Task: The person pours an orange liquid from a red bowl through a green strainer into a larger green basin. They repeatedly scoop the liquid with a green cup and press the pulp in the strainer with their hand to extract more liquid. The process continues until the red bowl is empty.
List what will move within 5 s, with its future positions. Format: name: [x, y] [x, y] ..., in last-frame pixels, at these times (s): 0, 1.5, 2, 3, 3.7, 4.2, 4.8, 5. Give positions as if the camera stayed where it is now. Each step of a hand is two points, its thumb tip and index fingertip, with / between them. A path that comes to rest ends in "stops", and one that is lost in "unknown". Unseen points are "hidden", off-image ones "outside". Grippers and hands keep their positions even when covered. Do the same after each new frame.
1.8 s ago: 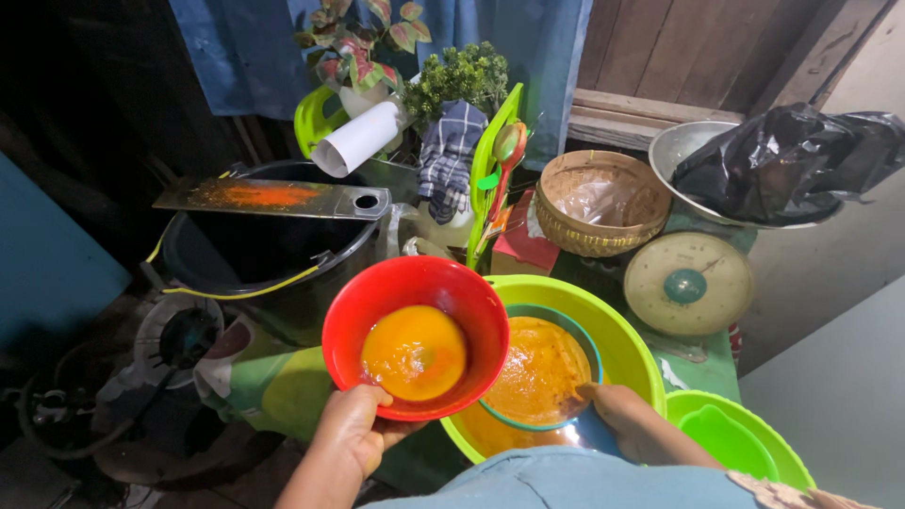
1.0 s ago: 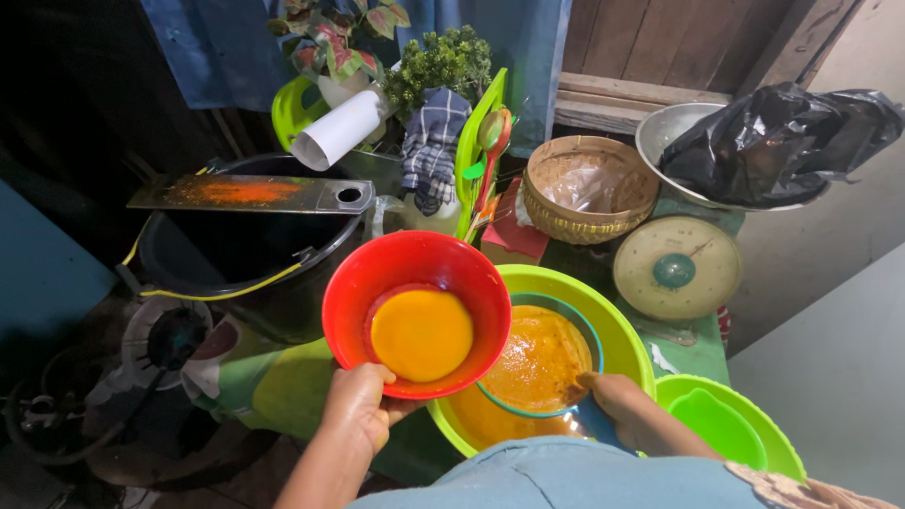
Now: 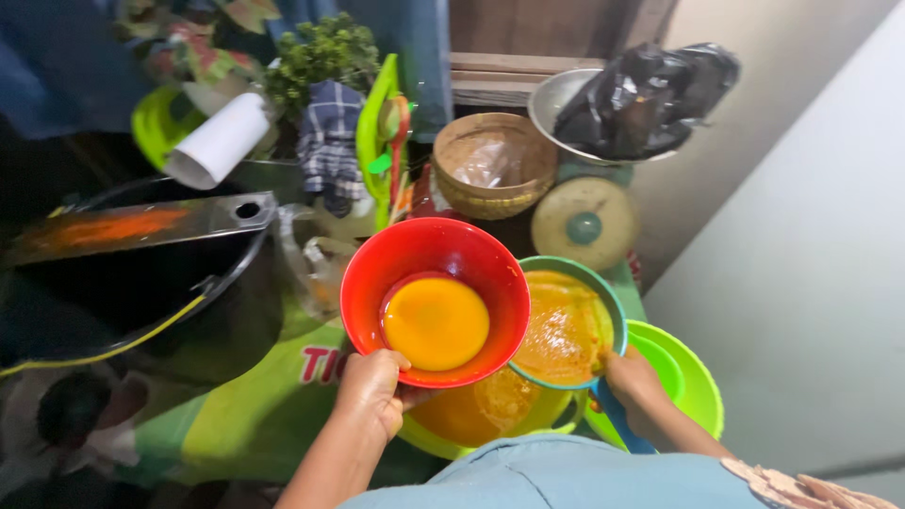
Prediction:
red plastic bowl: [434, 303] [476, 334] [475, 339] [470, 333] [460, 331] [455, 329] [445, 327] [441, 328]
green strainer with blue handle: [560, 324] [642, 357] stops
left hand: [405, 359]/[410, 337] [444, 389]/[437, 354] [441, 395]/[444, 363] [441, 382]/[444, 356] [426, 379]/[429, 347] [425, 384]/[424, 356] [416, 383]/[420, 356] [412, 383]/[411, 357]
right hand: [603, 350]/[596, 357] [482, 322]/[477, 312] [499, 344]/[489, 342] [477, 312]/[475, 317] [509, 410]/[482, 381] [451, 333]/[435, 317] [447, 320]/[440, 308] [456, 384]/[450, 384]

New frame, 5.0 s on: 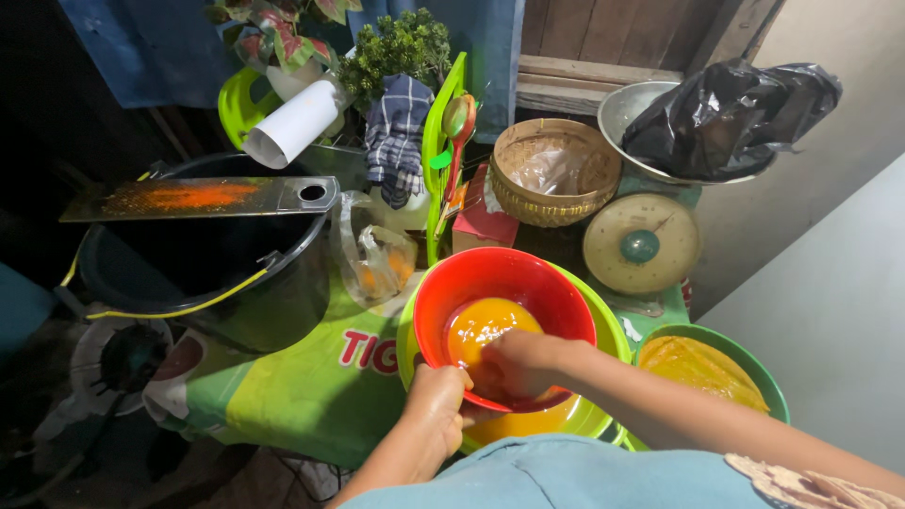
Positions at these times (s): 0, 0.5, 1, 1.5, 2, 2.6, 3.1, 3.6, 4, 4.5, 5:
red plastic bowl: [503, 328] [495, 331] [489, 333] [498, 337] [492, 333] [448, 302] [419, 299] [428, 296] [436, 294] [484, 292] [520, 315]
green strainer with blue handle: [710, 386] [710, 386] [710, 386] [704, 400] [708, 391] [577, 335] [510, 351] [501, 352] [500, 353] [500, 354] [502, 371]
left hand: [469, 378]/[469, 352] [461, 379]/[460, 351] [456, 380]/[461, 355] [466, 376]/[471, 353] [457, 379]/[456, 351] [416, 352]/[403, 317] [387, 338]/[363, 304] [388, 340]/[356, 293] [394, 338]/[368, 282] [423, 343]/[417, 274] [444, 369]/[466, 297]
right hand: [510, 386]/[503, 385] [523, 371]/[512, 366] [623, 334]/[624, 326] [736, 455]/[765, 467] [741, 453]/[763, 455] [632, 353]/[644, 331] [569, 351]/[572, 326] [556, 349]/[560, 325] [555, 351]/[558, 327] [557, 352]/[560, 328] [555, 346]/[559, 337]

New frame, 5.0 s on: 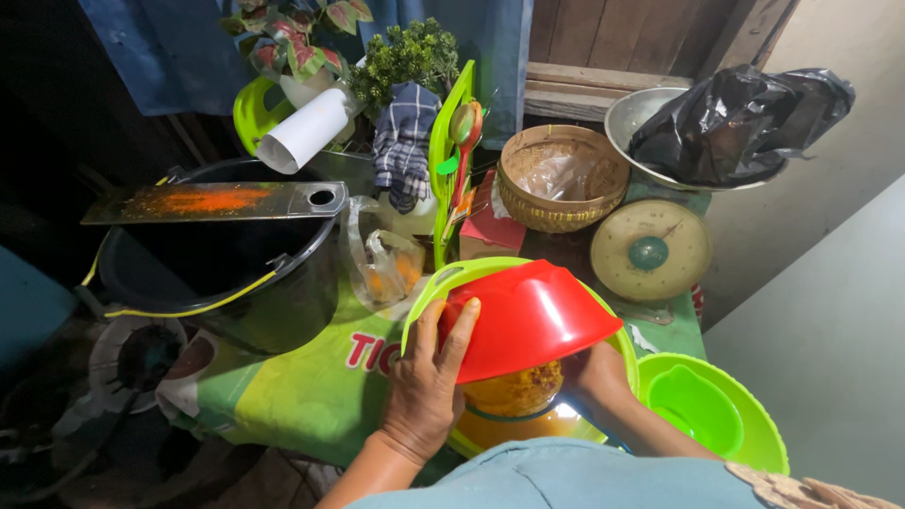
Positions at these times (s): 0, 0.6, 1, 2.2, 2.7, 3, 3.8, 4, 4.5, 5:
red plastic bowl: [526, 320] [524, 317] [524, 318] [313, 382] [324, 381] [322, 383] stops
green strainer with blue handle: [509, 376] [508, 378] [508, 378] [504, 355] [505, 347] [502, 345] [508, 277] [512, 261] [500, 322] [514, 328]
left hand: [450, 372]/[473, 301] [445, 370]/[472, 300] [447, 371]/[471, 300] [324, 422]/[317, 410] [333, 412]/[351, 426] [300, 413]/[264, 426] [535, 347]/[527, 352] [525, 354]/[518, 352] [469, 412]/[458, 410] [478, 421]/[463, 422]
right hand: [563, 351]/[567, 342] [562, 354]/[561, 345] [561, 356]/[560, 347] [573, 360]/[573, 332] [573, 353]/[572, 326] [569, 356]/[568, 330] [544, 315]/[551, 311] [535, 307]/[540, 304] [536, 324]/[527, 308] [525, 322]/[508, 304]

